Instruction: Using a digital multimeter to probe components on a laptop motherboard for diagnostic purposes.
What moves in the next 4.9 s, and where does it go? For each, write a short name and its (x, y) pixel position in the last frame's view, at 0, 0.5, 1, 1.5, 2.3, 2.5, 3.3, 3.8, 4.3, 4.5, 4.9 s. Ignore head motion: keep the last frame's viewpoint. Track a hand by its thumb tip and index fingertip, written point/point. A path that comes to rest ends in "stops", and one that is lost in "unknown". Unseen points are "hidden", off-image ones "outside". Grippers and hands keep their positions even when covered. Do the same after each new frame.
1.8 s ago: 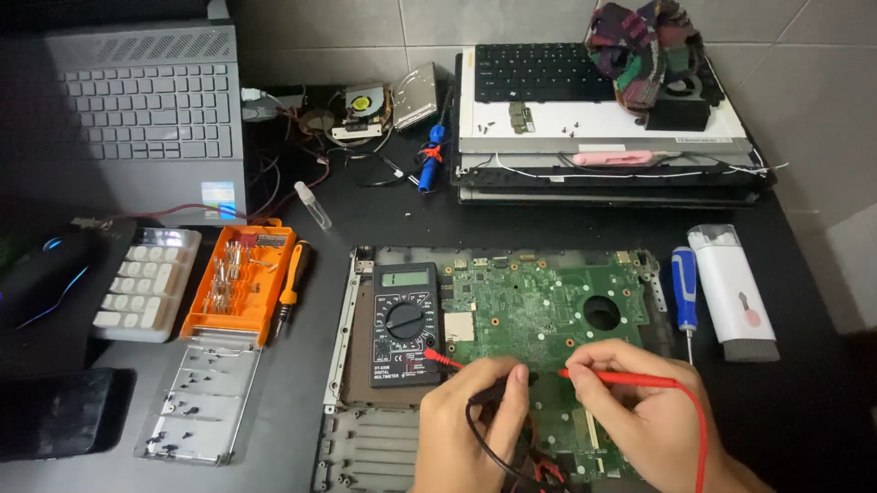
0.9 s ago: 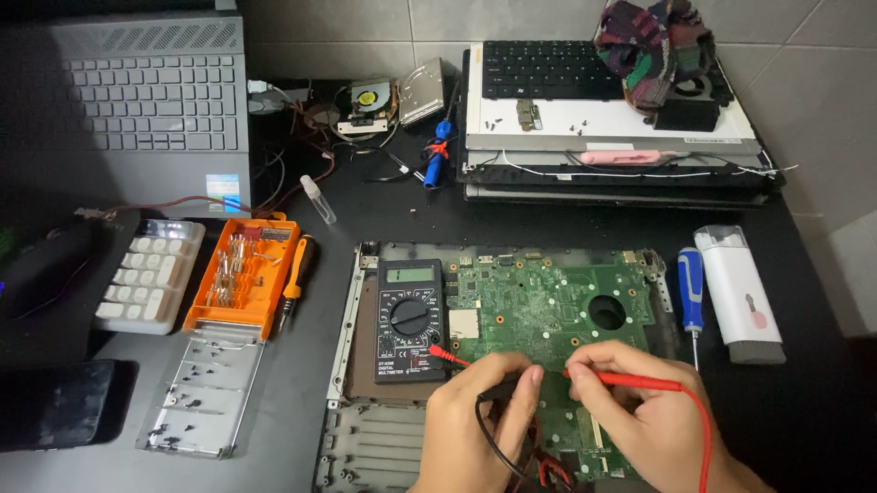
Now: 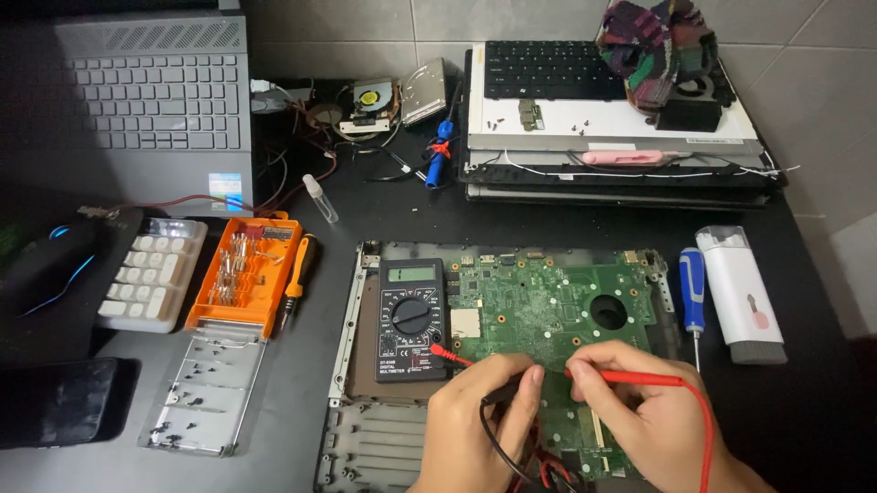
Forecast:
red multimeter probe: (625, 378) (632, 373) (632, 373) (631, 373) (638, 371) (641, 370) (633, 372) stops
right hand: (576, 370)/(567, 379) (587, 365)/(575, 375) (585, 364)/(575, 378) (586, 366)/(576, 382) (594, 360)/(580, 372) (598, 359)/(582, 377) (590, 363)/(578, 376) stops

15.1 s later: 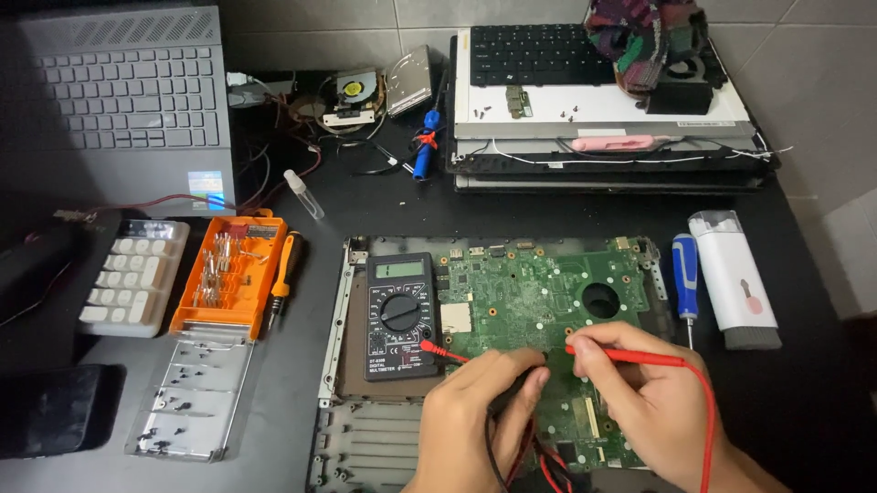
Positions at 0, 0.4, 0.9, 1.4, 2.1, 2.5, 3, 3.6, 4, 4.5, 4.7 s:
red multimeter probe: (626, 356) (627, 354) (627, 355) (628, 353) (631, 353) (630, 352) (632, 352) (632, 352) (635, 352) (646, 359) (632, 359)
black multimeter probe: (508, 393) (509, 393) (510, 393) (513, 395) (513, 395) (513, 395) (516, 394) (516, 395) (510, 394) (496, 401) (477, 402)
left hand: (538, 373)/(545, 369) (540, 375)/(546, 371) (540, 372)/(545, 371) (544, 376)/(551, 372) (543, 375)/(551, 371) (544, 375)/(552, 370) (545, 375)/(553, 371) (547, 376)/(552, 371) (544, 375)/(551, 371) (525, 383)/(525, 385) (505, 386)/(504, 385)
right hand: (584, 348)/(567, 356) (583, 345)/(569, 354) (583, 347)/(568, 358) (586, 345)/(571, 356) (588, 345)/(573, 358) (588, 344)/(575, 357) (589, 343)/(574, 354) (589, 342)/(574, 354) (590, 342)/(575, 344) (600, 348)/(597, 352) (587, 359)/(582, 364)

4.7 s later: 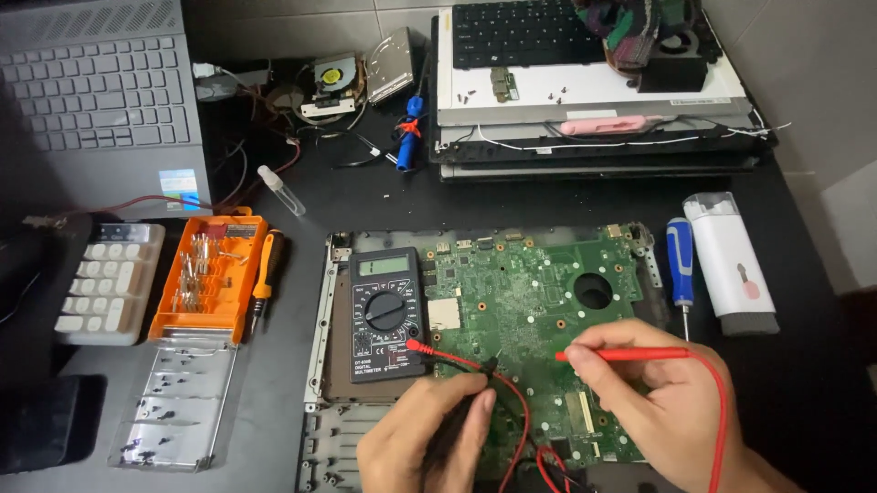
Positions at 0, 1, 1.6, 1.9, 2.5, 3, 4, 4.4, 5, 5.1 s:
red multimeter probe: (622, 355) (574, 382) (573, 377) (574, 379) stops
black multimeter probe: (460, 408) (447, 418) (445, 417) (445, 419) (442, 423) (444, 424) (447, 425) stops
left hand: (489, 390)/(488, 389) (475, 392)/(484, 398) (471, 395)/(481, 399) (472, 396)/(480, 397) (471, 395)/(483, 402) (474, 396)/(485, 403) (475, 400)/(482, 402) stops
right hand: (576, 356)/(572, 360) (539, 386)/(530, 367) (540, 383)/(533, 364) (540, 385)/(531, 365) (545, 383)/(532, 370) (540, 387)/(529, 371) (546, 381)/(534, 374) stops

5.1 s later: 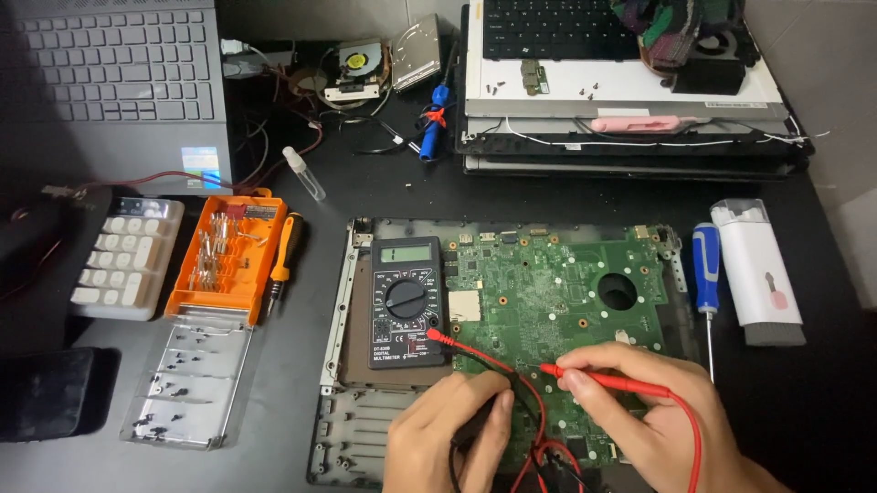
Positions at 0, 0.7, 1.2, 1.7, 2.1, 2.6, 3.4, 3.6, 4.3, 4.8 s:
red multimeter probe: (604, 381) (625, 390) (489, 372) (478, 367) (472, 364) (457, 358) (500, 379) (503, 390) (618, 306) (606, 314)
black multimeter probe: (474, 420) (495, 400) (476, 332) (474, 327) (473, 323) (472, 352) (471, 417) (470, 438) (474, 369) (470, 361)
small USB port circuit board: (534, 77) (534, 77) (534, 77) (534, 77) (530, 71) (546, 288) (534, 325) stops
left hand: (508, 395)/(511, 397) (520, 387)/(539, 366) (477, 350)/(507, 325) unknown
right hand: (573, 380)/(560, 369) (574, 389)/(581, 369) (489, 350)/(533, 369) (509, 61)/(533, 47) (528, 72)/(534, 64) (529, 298)/(520, 273) (529, 379)/(536, 347) (522, 395)/(535, 372) (598, 297)/(580, 312) (584, 308)/(565, 314)

